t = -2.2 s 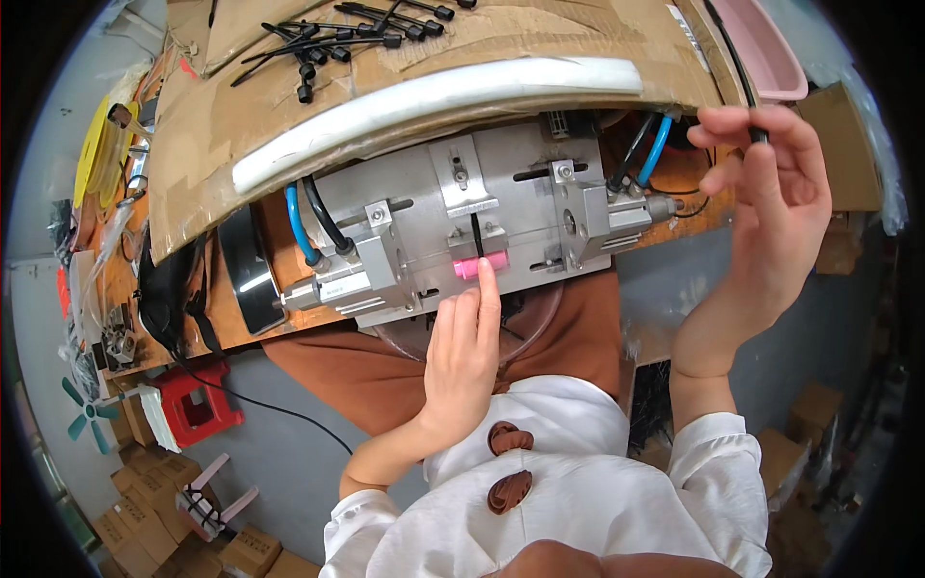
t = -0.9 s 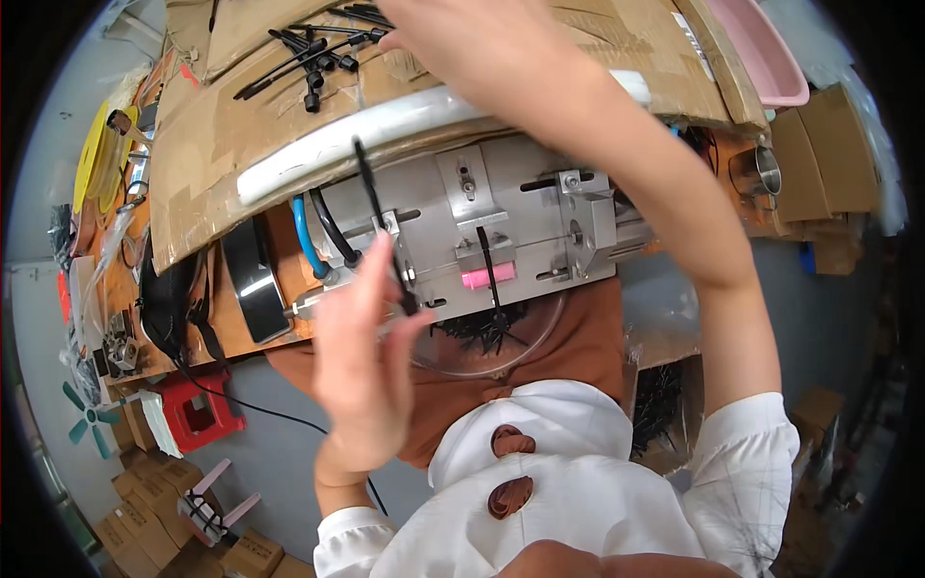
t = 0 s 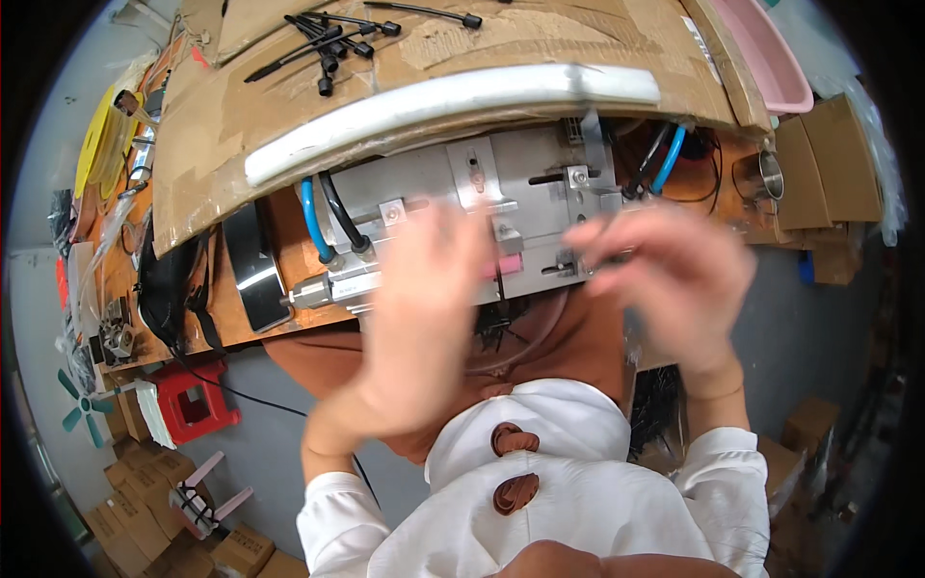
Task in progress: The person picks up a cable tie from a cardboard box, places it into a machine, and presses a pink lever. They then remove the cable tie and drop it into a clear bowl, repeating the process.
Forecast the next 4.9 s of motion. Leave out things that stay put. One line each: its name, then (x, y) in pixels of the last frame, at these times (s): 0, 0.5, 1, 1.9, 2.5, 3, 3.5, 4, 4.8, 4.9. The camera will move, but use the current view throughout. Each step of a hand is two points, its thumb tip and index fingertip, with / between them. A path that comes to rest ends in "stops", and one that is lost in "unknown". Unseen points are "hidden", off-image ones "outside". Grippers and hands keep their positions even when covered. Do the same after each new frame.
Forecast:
black cable tie: (598, 188) (497, 259) hidden hidden hidden hidden hidden hidden hidden hidden
black cable tie: hidden (364, 17) (498, 254) hidden hidden hidden hidden hidden hidden hidden
black cable tie: (423, 12) (423, 12) (461, 106) (507, 248) hidden hidden hidden hidden hidden hidden
black cable tie: (354, 22) (354, 22) (354, 22) (401, 10) (499, 250) hidden hidden hidden hidden hidden
black cable tie: hidden hidden hidden outside (624, 11) (522, 260) (508, 254) hidden hidden hidden
black cable tie: (293, 56) (293, 56) (293, 56) (293, 56) (293, 56) (352, 8) (354, 20) (499, 248) hidden hidden
black cable tie: hidden hidden hidden hidden hidden hidden hidden hidden (398, 86) (450, 217)
left hand: (465, 242)/(468, 170) (359, 34)/(343, 22) (492, 335)/(502, 264) (410, 85)/(397, 54) (503, 317)/(509, 259) (353, 14)/(324, 18) (353, 104)/(332, 59) (502, 318)/(504, 255) (401, 186)/(419, 131) (454, 305)/(470, 231)
right hand: (597, 260)/(602, 197) (507, 322)/(498, 273) outside (527, 299)/(509, 247) (633, 11)/(607, 2) (517, 331)/(524, 291) (508, 324)/(507, 265) (570, 324)/(592, 242) outside outside

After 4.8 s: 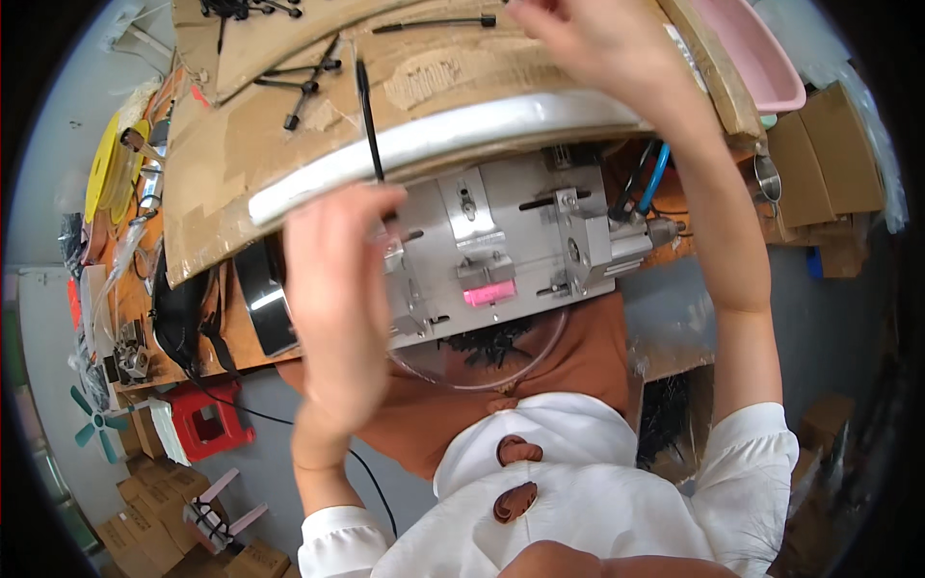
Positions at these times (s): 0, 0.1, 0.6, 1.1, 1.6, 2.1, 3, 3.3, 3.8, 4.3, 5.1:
black cable tie: (371, 137) (433, 255) (482, 280) hidden hidden hidden hidden hidden hidden hidden hidden
black cable tie: hidden (558, 27) (628, 161) (487, 286) hidden hidden hidden hidden hidden hidden hidden
black cable tie: (286, 84) (286, 84) (286, 84) (299, 74) (486, 288) (499, 303) hidden hidden hidden hidden hidden
black cable tie: (434, 23) (434, 23) (434, 23) (434, 23) (491, 153) (537, 290) hidden hidden hidden hidden hidden
black cable tie: (303, 68) (303, 68) (303, 68) (303, 68) (303, 68) (303, 68) (488, 279) (487, 279) hidden hidden hidden
black cable tie: (311, 84) (311, 84) (311, 84) (311, 84) (311, 84) (311, 84) (311, 84) (311, 84) (309, 72) (301, 97) (301, 148)
bunch of black cable ties: hidden hidden hidden hidden hidden hidden hidden hidden outside outside (405, 73)
left hand: (385, 231)/(394, 181) (445, 336)/(450, 270) (474, 353)/(486, 285) (323, 73)/(303, 68) (503, 351)/(499, 300) (394, 158)/(361, 129) (498, 342)/(492, 289) (495, 343)/(493, 288) (308, 123)/(308, 104) (267, 140)/(277, 128) (262, 214)/(275, 189)
right hand: (528, 12)/(521, 2) (561, 12)/(552, 5) (603, 265)/(618, 219) (503, 349)/(493, 299) outside (535, 348)/(532, 304) (561, 324)/(574, 262) (572, 308)/(583, 247) outside (399, 6)/outside (370, 47)/(400, 18)

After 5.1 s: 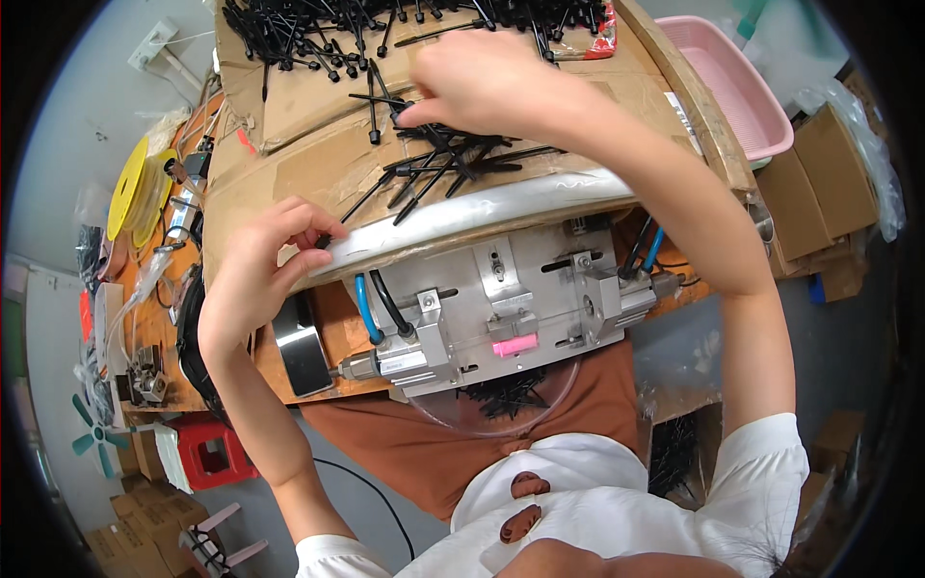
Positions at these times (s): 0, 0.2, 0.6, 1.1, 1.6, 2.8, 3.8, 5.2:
black cable tie: (358, 205) (347, 203) (370, 232) (513, 329) (527, 347) hidden hidden hidden
bunch of black cable ties: (455, 147) (472, 138) stops
black cable tie: hidden hidden hidden (717, 131) (543, 332) (521, 354) hidden hidden
black cable tie: hidden hidden hidden hidden hidden (470, 328) (512, 412) hidden
black cable tie: hidden hidden hidden hidden hidden (423, 144) (409, 160) (517, 338)
left hand: (316, 260)/(329, 240) (296, 250)/(306, 230) (387, 291)/(367, 199) (519, 390)/(519, 339) (372, 213)/(374, 166) (483, 396)/(471, 339) (395, 145)/(412, 126) (510, 393)/(502, 333)
right hand: (420, 117)/(445, 91) (414, 93)/(434, 80) outside (755, 153)/(711, 129) (547, 393)/(546, 345) (482, 20)/(465, 9) (524, 389)/(516, 346) (567, 381)/(577, 333)

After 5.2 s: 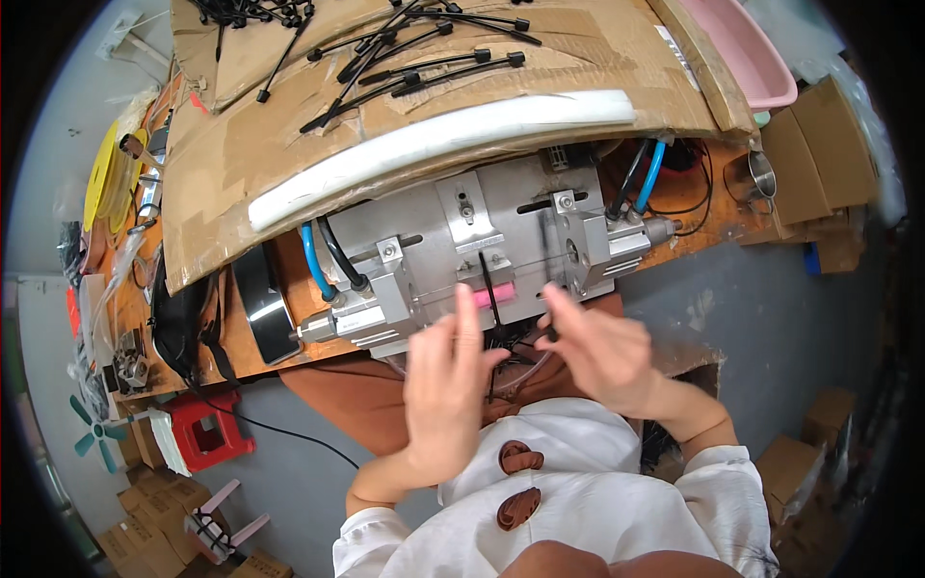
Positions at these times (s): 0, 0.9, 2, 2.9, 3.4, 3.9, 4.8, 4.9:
black cable tie: (549, 267) (483, 375) hidden hidden hidden hidden hidden hidden
black cable tie: (285, 55) (286, 64) (484, 267) hidden hidden hidden hidden hidden
black cable tie: hidden (364, 64) (554, 257) (486, 292) hidden hidden hidden hidden
black cable tie: hidden hidden (346, 36) (335, 30) (453, 281) (480, 280) hidden hidden
black cable tie: hidden hidden (405, 46) (397, 52) (495, 83) (627, 156) hidden hidden
black cable tie: (361, 98) (361, 98) (361, 98) (361, 98) (361, 98) (361, 98) (321, 115) (322, 122)
left hand: (485, 350)/(470, 283) (267, 118)/(273, 91) (475, 329)/(480, 266) (296, 77)/(304, 56) (480, 351)/(457, 297) (500, 341)/(486, 288) (292, 126)/(304, 108) (320, 132)/(320, 119)
right hand: (547, 336)/(555, 281) (381, 25)/(358, 29) (552, 327)/(557, 273) (484, 40)/(472, 31) outside (597, 257)/(609, 193) (590, 183)/(583, 155) (539, 77)/(543, 63)

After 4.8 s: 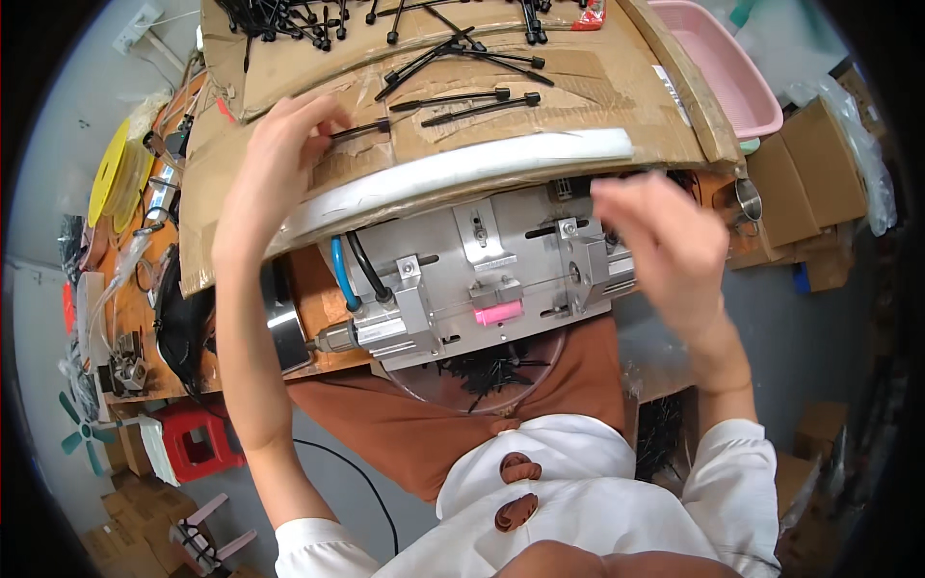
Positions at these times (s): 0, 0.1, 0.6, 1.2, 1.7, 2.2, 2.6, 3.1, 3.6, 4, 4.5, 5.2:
black cable tie: (351, 131) (353, 139) (437, 276) (499, 299) hidden hidden hidden hidden hidden hidden hidden hidden
black cable tie: (481, 110) (481, 110) (536, 180) (590, 264) (498, 302) hidden hidden hidden hidden hidden hidden hidden
black cable tie: (449, 100) (449, 100) (449, 100) (449, 100) (449, 100) (424, 139) (344, 145) (465, 288) (497, 298) (509, 320) hidden hidden
black cable tie: hidden hidden hidden hidden hidden (502, 52) (430, 50) (526, 52) (687, 94) (524, 305) (506, 303) hidden
black cable tie: hidden hidden hidden hidden hidden hidden (393, 100) (393, 100) (393, 100) (404, 101) (340, 106) (493, 293)
left hand: (320, 139)/(333, 123) (350, 148)/(350, 136) (454, 346)/(459, 311) (491, 372)/(499, 313) (464, 355)/(464, 283) (408, 139)/(416, 124) (368, 184)/(361, 165) (468, 360)/(475, 301) (500, 361)/(505, 306) (332, 134)/(362, 110) (316, 171)/(331, 125) (510, 349)/(501, 304)
right hand: (601, 211)/(598, 186) (559, 113)/(563, 100) (547, 56)/(540, 41) (578, 320)/(586, 271) (513, 365)/(505, 314) (546, 50)/(544, 37) (461, 42)/(454, 33) (592, 7)/outside (704, 115)/(687, 104) (537, 363)/(530, 322) (545, 328)/(519, 292) (565, 78)/(553, 66)

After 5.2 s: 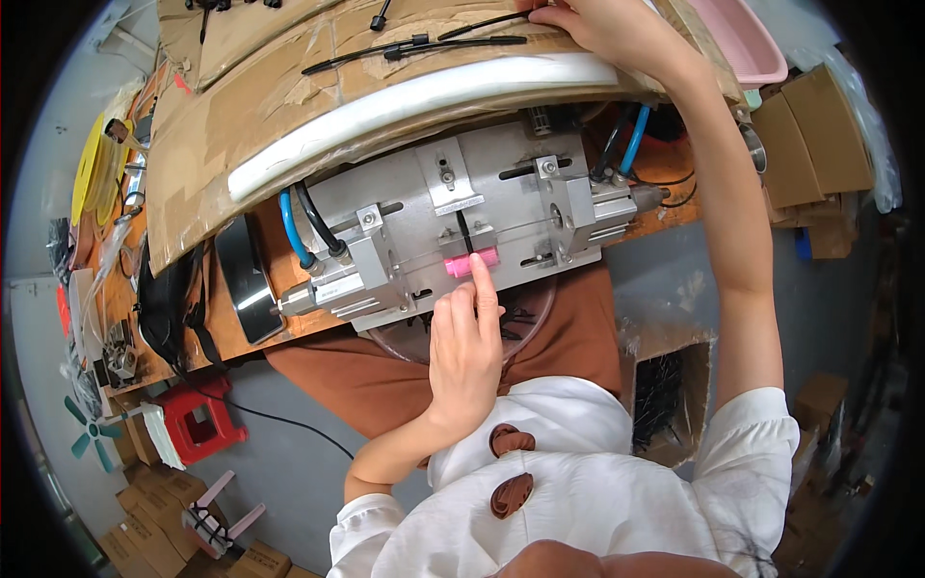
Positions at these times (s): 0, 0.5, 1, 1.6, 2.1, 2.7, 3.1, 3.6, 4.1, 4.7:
black cable tie: (488, 22) (628, 83) (471, 250) (473, 253) hidden hidden hidden hidden hidden hidden
black cable tie: (455, 43) (455, 43) (463, 43) (380, 101) (476, 246) hidden hidden hidden hidden hidden
black cable tie: (383, 10) (383, 10) (390, 11) (397, 11) (430, 116) (469, 254) hidden hidden hidden hidden
black cable tie: (364, 52) (364, 52) (364, 52) (364, 52) (364, 52) (316, 65) (317, 170) (478, 247) (477, 276) hidden
black cable tie: hidden hidden hidden hidden (355, 15) (355, 15) (355, 15) (442, 168) (487, 258) (457, 299)
left hand: (490, 305)/(476, 256) (477, 308)/(470, 247) (407, 70)/(411, 51) (342, 199)/(366, 136) (478, 324)/(478, 258) (435, 59)/(410, 47) (366, 253)/(350, 216) (484, 318)/(484, 257) (464, 345)/(446, 291) (499, 362)/(490, 336)
right hand: (534, 13)/(521, 1) (641, 190)/(632, 140) (486, 320)/(474, 271) outside outside (483, 322)/(474, 266) (433, 117)/(426, 81) outside (499, 324)/(494, 272) (472, 207)/(444, 122)

